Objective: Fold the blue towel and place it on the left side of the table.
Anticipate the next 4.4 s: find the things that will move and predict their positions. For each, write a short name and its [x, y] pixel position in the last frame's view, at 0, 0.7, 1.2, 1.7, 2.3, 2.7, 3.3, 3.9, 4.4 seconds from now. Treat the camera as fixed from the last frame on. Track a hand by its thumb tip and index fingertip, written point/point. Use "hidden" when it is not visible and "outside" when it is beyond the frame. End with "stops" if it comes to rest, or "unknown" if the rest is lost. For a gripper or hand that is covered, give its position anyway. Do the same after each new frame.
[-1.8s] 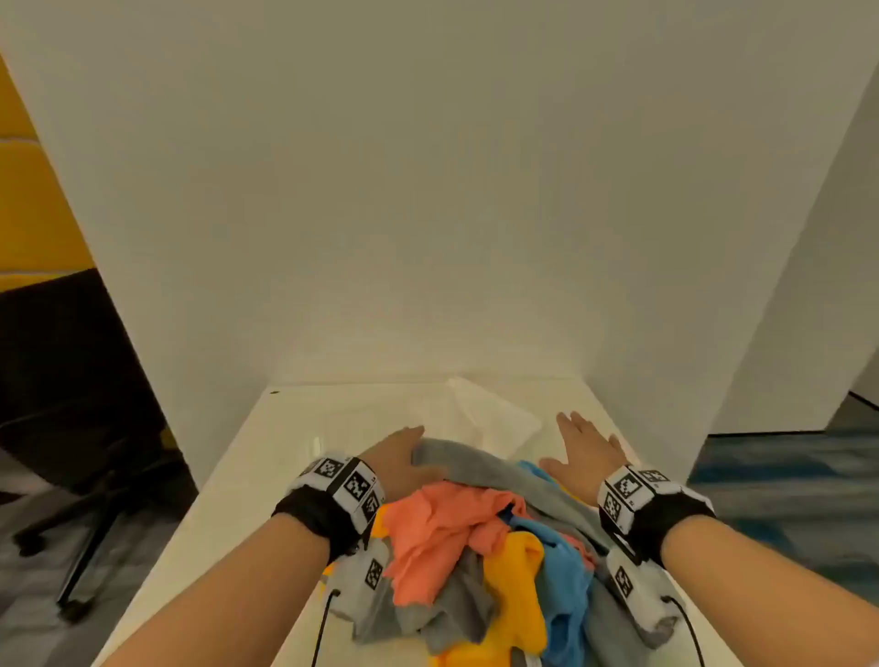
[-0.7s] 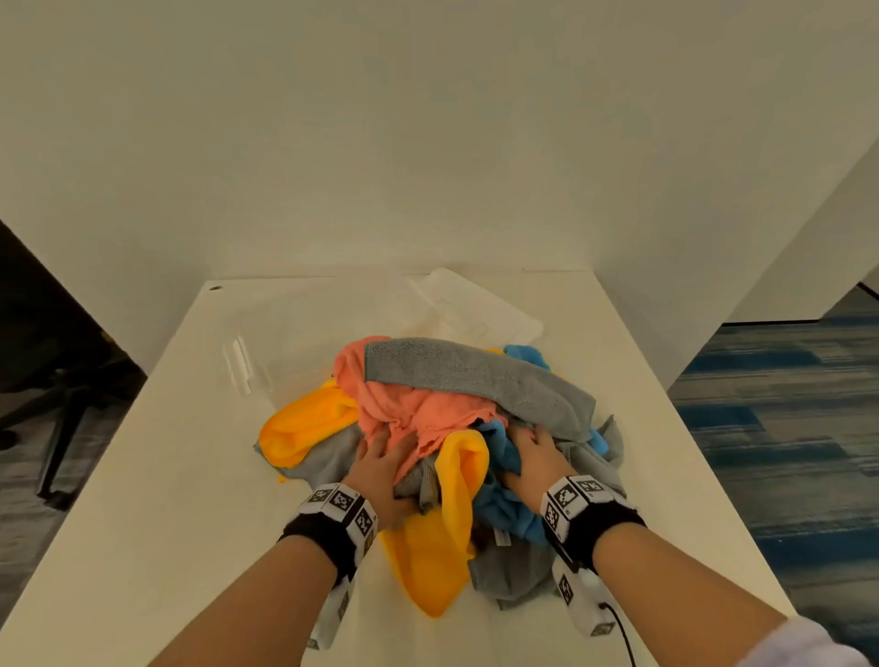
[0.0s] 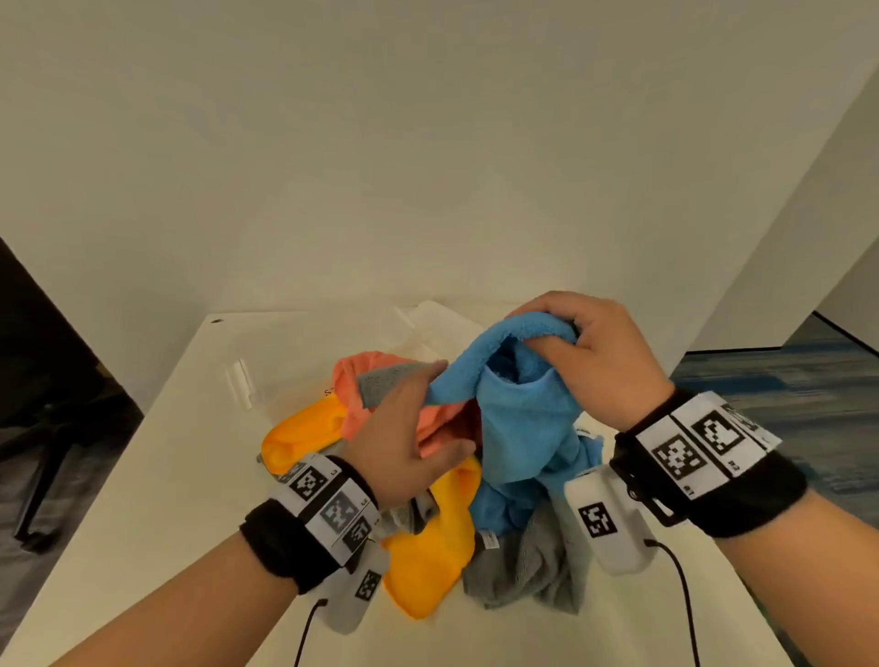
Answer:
blue towel: [519, 413] [436, 476] [458, 575] outside outside [414, 557] [322, 377] [412, 592] outside
left hand: [473, 439]/[453, 361] [311, 391]/[328, 394] [224, 470]/[252, 488] [562, 655]/outside outside/[308, 592] [268, 515]/[274, 416] [129, 235]/[141, 199] [244, 447]/[232, 448] outside
right hand: [530, 335]/[503, 329] [599, 385]/[577, 393] [664, 411]/[655, 423] outside [688, 513]/[711, 525] [533, 336]/[544, 322] [471, 231]/[503, 226] [614, 438]/[607, 449] outside

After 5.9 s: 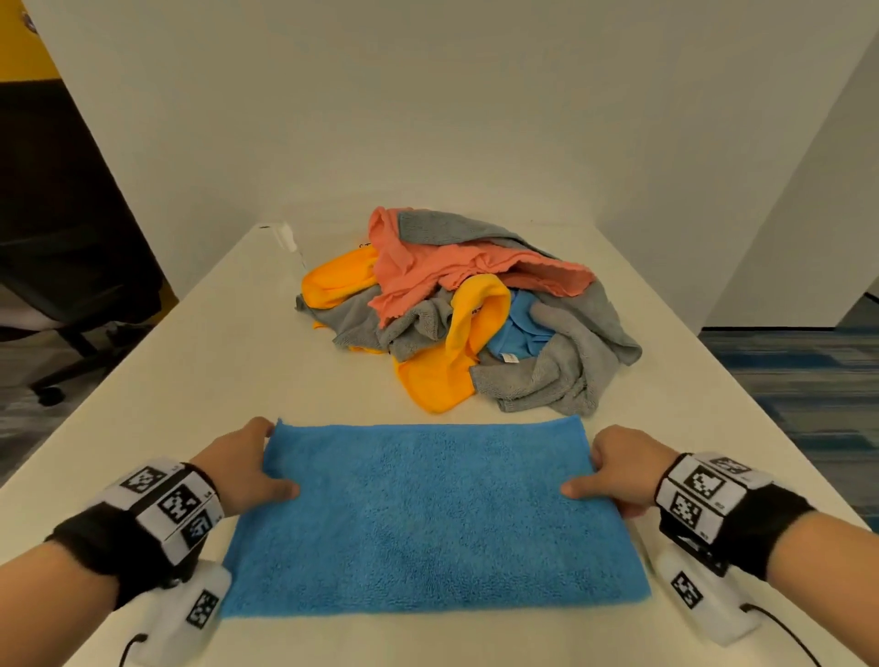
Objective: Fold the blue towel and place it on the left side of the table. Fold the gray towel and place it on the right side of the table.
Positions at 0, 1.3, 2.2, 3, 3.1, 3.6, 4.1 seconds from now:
blue towel: [434, 514] [463, 537] [444, 501] [198, 462] [182, 464] [170, 463] [160, 453]
gray towel: [560, 369] [560, 369] [560, 369] [560, 369] [560, 369] [560, 369] [565, 344]
left hand: [299, 491]/[275, 437] [446, 433]/[442, 455] [384, 526]/[389, 446] [112, 501]/[153, 443] [91, 504]/[134, 441] [91, 520]/[114, 449] [384, 413]/[382, 378]
right hand: [562, 490]/[602, 490] [422, 457]/[413, 442] [495, 541]/[498, 480] unknown

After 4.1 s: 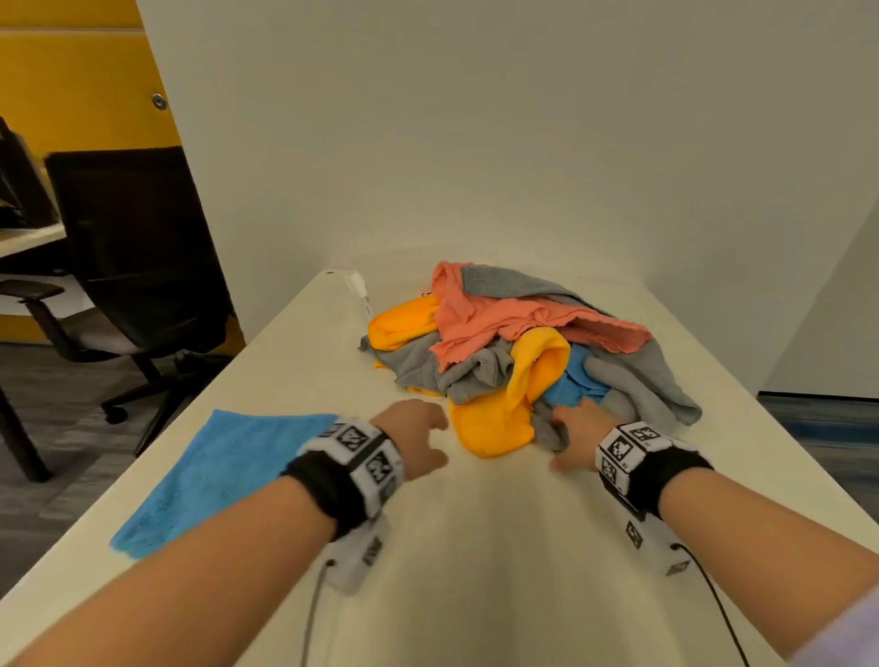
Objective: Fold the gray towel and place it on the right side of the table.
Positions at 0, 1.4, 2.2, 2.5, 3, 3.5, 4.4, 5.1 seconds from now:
gray towel: [621, 399] [581, 280] [576, 603] [550, 545] [547, 549] [544, 545] [606, 557] [523, 578]
left hand: [447, 453]/[444, 420] [429, 131]/[424, 121] [387, 573]/[390, 571] [405, 480]/[408, 479] [405, 462]/[395, 476] [396, 465]/[397, 428] [470, 525]/[472, 466] [465, 532]/[470, 459]
right hand: [547, 463]/[555, 432] outside [774, 545]/[797, 558] [683, 474]/[696, 479] [672, 495]/[688, 486] [713, 512]/[736, 526] [692, 494]/[681, 447] [471, 522]/[466, 453]

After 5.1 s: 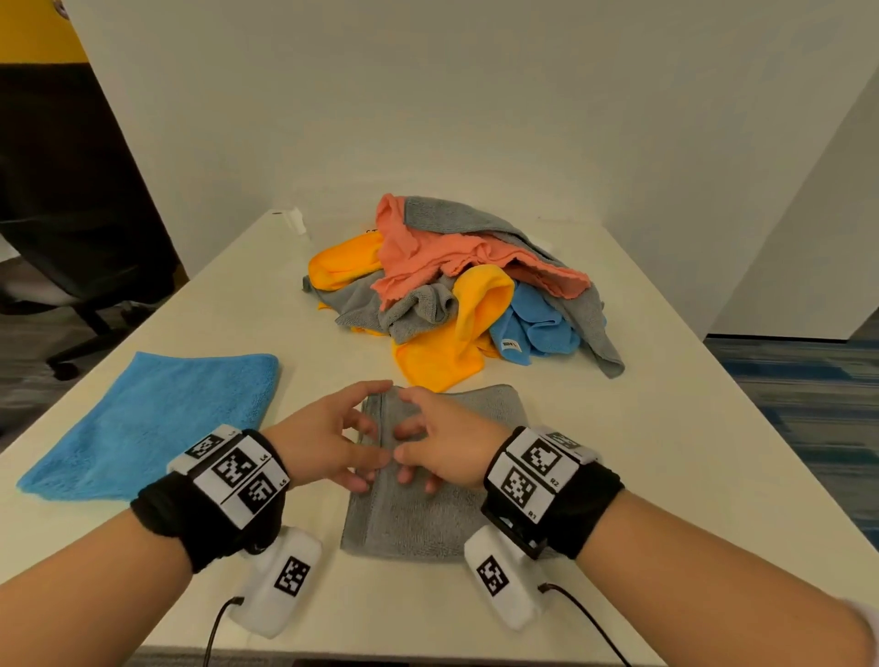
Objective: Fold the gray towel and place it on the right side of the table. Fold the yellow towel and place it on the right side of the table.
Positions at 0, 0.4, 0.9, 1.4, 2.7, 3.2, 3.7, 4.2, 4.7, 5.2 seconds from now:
gray towel: [433, 495] [447, 476] [442, 465] [460, 472] [738, 494] [721, 508] stops
yellow towel: [455, 334] [455, 334] [455, 334] [455, 334] [455, 334] [455, 334] [472, 314] [485, 263] [493, 288] [485, 332]
left hand: [390, 459]/[400, 391] [395, 462]/[391, 419] [368, 453]/[389, 419] [385, 504]/[398, 425] [651, 518]/[612, 472] [570, 387]/[567, 353] [472, 309]/[482, 283] [438, 229]/[458, 199] [475, 146]/[438, 210] [405, 182]/[377, 204]
right hand: [395, 450]/[396, 386] [496, 417]/[482, 407] [507, 462]/[496, 403] [517, 484]/[504, 416] [785, 517]/[754, 448] [789, 390]/[767, 362] [500, 313]/[487, 301] [556, 213]/[561, 191] [537, 192]/[554, 195] [652, 173]/[640, 172]

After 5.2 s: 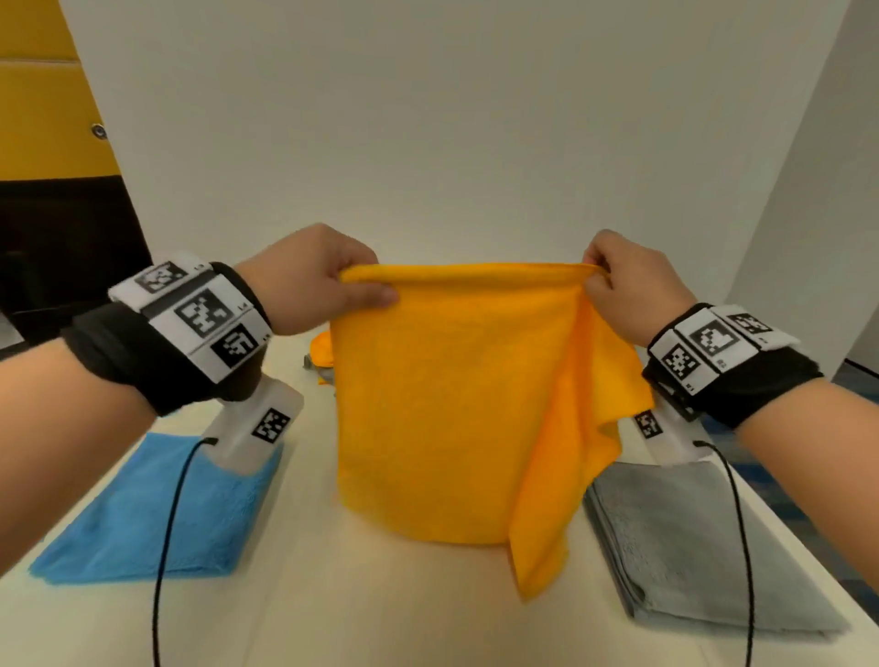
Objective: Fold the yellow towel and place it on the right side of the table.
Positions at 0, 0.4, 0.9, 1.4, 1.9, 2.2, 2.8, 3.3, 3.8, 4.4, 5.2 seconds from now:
yellow towel: [467, 402] [457, 347] [439, 390] [432, 592] [428, 545] [431, 543] [434, 541] [433, 543] [429, 537] [433, 539] [458, 531]
left hand: [400, 287]/[378, 302] [329, 199]/[318, 222] [253, 374]/[238, 359] [176, 611]/[187, 590] [262, 491]/[269, 475] [280, 476]/[285, 476] [281, 476]/[273, 474] [287, 468]/[282, 470] [314, 480]/[326, 453] [326, 504]/[339, 458] [363, 573]/[367, 496]
right hand: [593, 270]/[584, 268] [616, 236]/[623, 242] [612, 423]/[626, 417] [608, 550]/[596, 540] [550, 464]/[552, 462] [554, 467]/[556, 466] [548, 463]/[555, 462] [549, 461]/[552, 457] [563, 460]/[566, 457] [547, 506]/[566, 481] [562, 469]/[576, 424]

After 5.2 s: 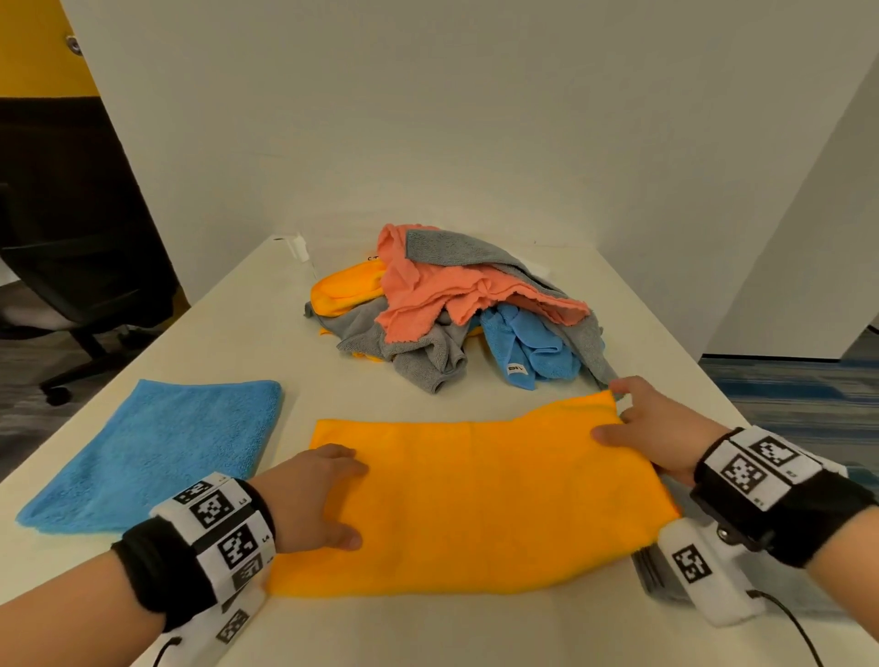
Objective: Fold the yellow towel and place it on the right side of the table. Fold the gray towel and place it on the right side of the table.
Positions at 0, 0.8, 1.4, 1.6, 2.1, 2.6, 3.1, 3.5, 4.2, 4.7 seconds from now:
yellow towel: [474, 502] [375, 514] [380, 506] [382, 506] [392, 502] [473, 462] [667, 362] [647, 392] [624, 387] [617, 379]
pile of mixed colored towels: [453, 298] [453, 298] [453, 298] [453, 298] [453, 298] [453, 298] [453, 298] [445, 299] [404, 296] [401, 293]
left hand: [369, 533]/[373, 454] [350, 484]/[346, 444] [294, 496]/[342, 471] [327, 502]/[336, 450] [335, 512]/[343, 431] [406, 463]/[415, 439] [623, 367]/[632, 316] [602, 380]/[621, 328] [499, 347]/[505, 317] [486, 340]/[498, 324]
right hand: [584, 435]/[600, 386] [380, 472]/[379, 391] [433, 553]/[423, 459] [439, 570]/[425, 460] [456, 479]/[458, 457] [527, 445]/[517, 422] [721, 342]/[695, 346] [671, 409]/[682, 370] [640, 385]/[633, 342] [593, 409]/[585, 358]

